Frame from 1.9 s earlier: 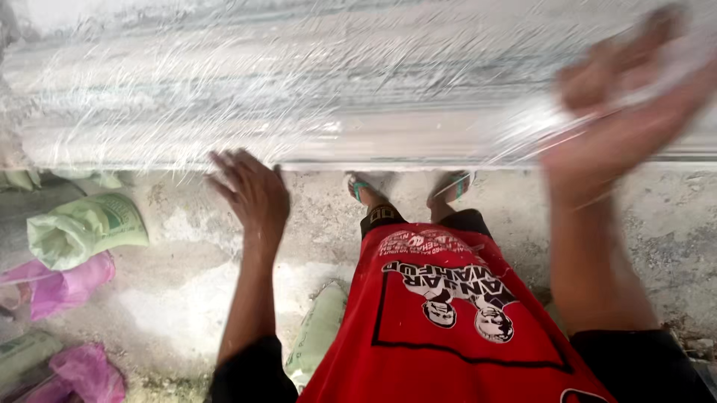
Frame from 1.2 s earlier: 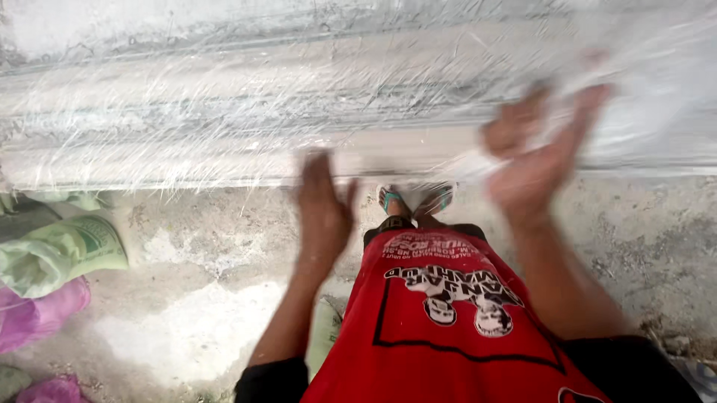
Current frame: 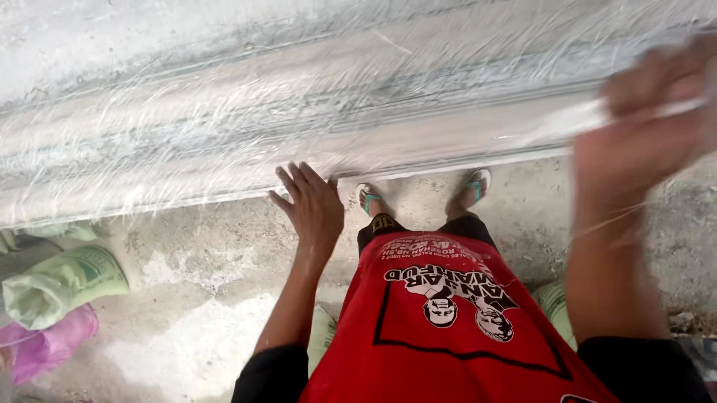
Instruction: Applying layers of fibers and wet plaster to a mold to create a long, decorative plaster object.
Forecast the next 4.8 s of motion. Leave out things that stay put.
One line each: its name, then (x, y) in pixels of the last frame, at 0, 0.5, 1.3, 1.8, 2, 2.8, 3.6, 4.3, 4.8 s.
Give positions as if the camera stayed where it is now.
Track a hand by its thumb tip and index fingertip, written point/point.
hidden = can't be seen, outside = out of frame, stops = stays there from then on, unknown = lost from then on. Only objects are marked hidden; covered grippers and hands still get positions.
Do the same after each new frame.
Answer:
bundle of white fibers: (599, 115) outside (679, 66) (677, 85) (675, 96) outside outside outside outside
left hand: (331, 178)/(301, 165) (411, 178)/(404, 191) (334, 177)/(343, 183) (289, 157)/(290, 153) (347, 138)/(351, 129) (451, 152)/(450, 162) (565, 127)/(518, 109) outside outside
right hand: outside/(687, 49) outside outside outside outside outside outside outside outside

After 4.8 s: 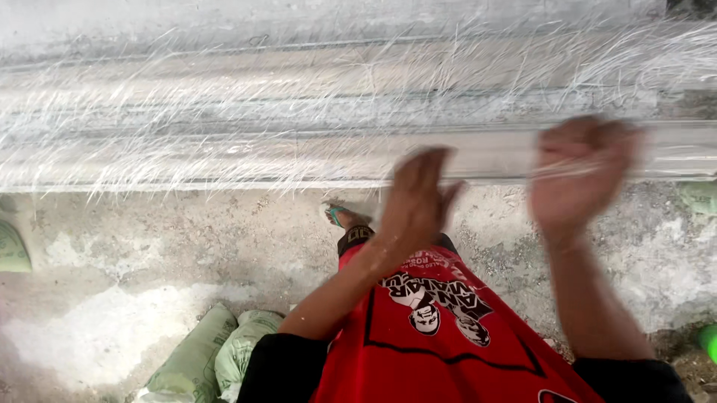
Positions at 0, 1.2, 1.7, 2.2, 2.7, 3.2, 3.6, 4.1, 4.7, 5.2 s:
left hand: (456, 185)/(447, 158) (32, 307)/(48, 287) outside outside outside outside outside outside outside outside
right hand: (632, 140)/(596, 144) (86, 223)/(73, 213) outside outside outside outside outside outside outside outside

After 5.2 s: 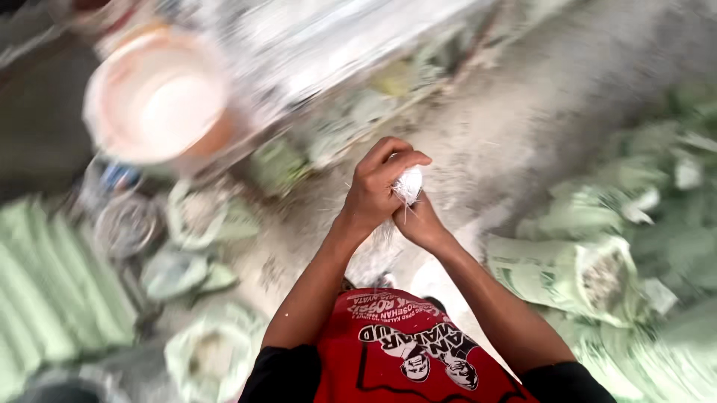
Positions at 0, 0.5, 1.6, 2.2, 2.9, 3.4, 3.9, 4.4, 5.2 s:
bundle of white fibers: (408, 184) (593, 80) outside outside outside outside outside outside outside
left hand: (417, 166)/(425, 159) (592, 36)/(591, 7) outside outside outside outside outside outside outside
right hand: (381, 192)/(373, 181) (595, 66)/(598, 69) outside outside outside outside outside outside outside

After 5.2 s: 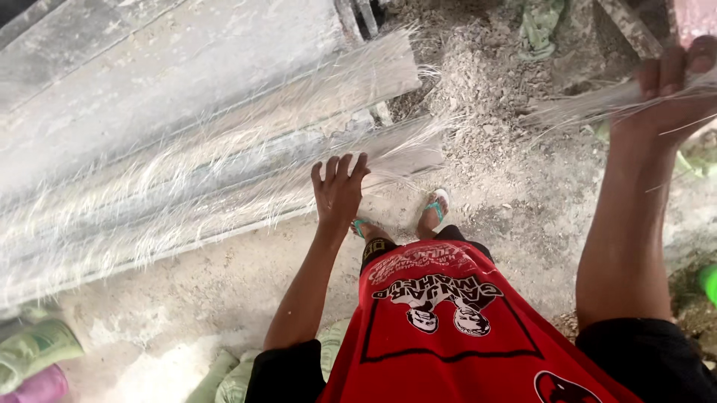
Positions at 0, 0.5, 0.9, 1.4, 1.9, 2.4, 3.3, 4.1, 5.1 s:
bundle of white fibers: (639, 98) (489, 91) (273, 155) (42, 248) outside outside outside hidden hidden
left hand: (365, 165)/(361, 156) (263, 200)/(259, 193) (167, 247)/(120, 244) (40, 301)/(55, 292) (7, 293)/outside outside outside outside outside
right hand: outside/(701, 75) (515, 69)/(497, 58) (262, 135)/(248, 116) (46, 209)/(24, 200) outside outside outside outside outside

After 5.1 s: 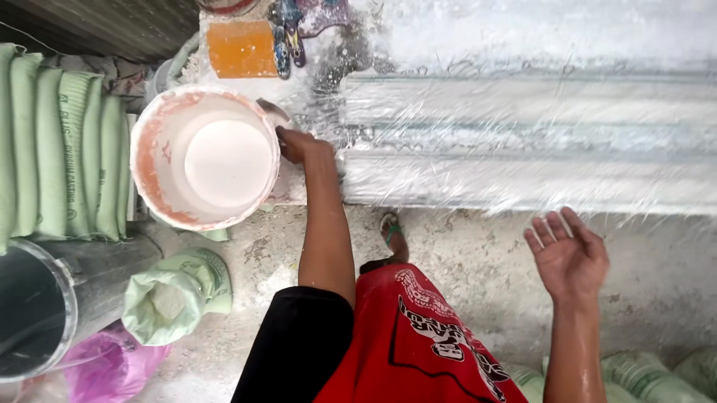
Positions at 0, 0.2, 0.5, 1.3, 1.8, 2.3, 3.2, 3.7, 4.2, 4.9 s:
white plastic scoop: (276, 119) (272, 123) (274, 103) (371, 70) (320, 83) (254, 115) (238, 158) (213, 110) (344, 90) (358, 95)
left hand: (278, 130)/(278, 137) (277, 138)/(273, 141) (285, 122)/(268, 122) (373, 114)/(352, 90) (321, 110)/(271, 87) (228, 129)/(229, 123) (217, 166)/(222, 164) (197, 129)/(195, 123) (327, 97)/(324, 91) (346, 99)/(335, 82)
right hand: (578, 227)/(563, 211) (620, 203)/(604, 189) (601, 154)/(585, 143) (400, 125)/(392, 76) (405, 95)/(412, 99) (435, 94)/(442, 80) (592, 134)/(591, 126) (650, 219)/(647, 210) (658, 272)/(656, 263) (451, 245)/(444, 243)

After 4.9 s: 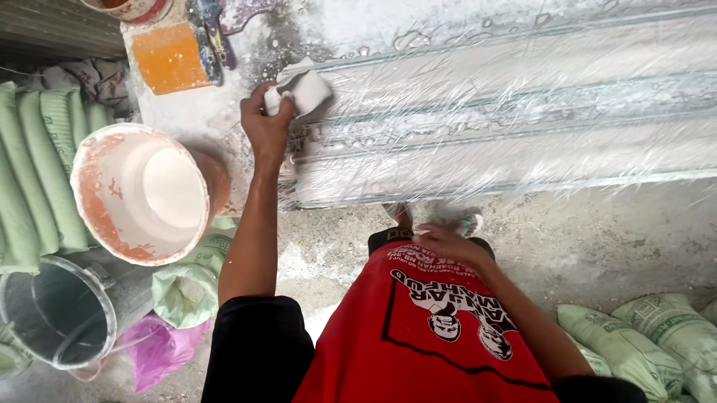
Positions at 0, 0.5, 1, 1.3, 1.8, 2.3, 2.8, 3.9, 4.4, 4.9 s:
white plastic scoop: (301, 92) (449, 68) outside outside outside outside outside outside (583, 77) (190, 192)
left hand: (288, 99)/(273, 82) (433, 68)/(431, 47) outside outside outside outside outside outside (585, 96)/(550, 90) (175, 185)/(158, 188)
right hand: (421, 236)/(421, 230) (618, 193)/(605, 179) outside outside outside outside outside outside outside (628, 96)/(619, 99)

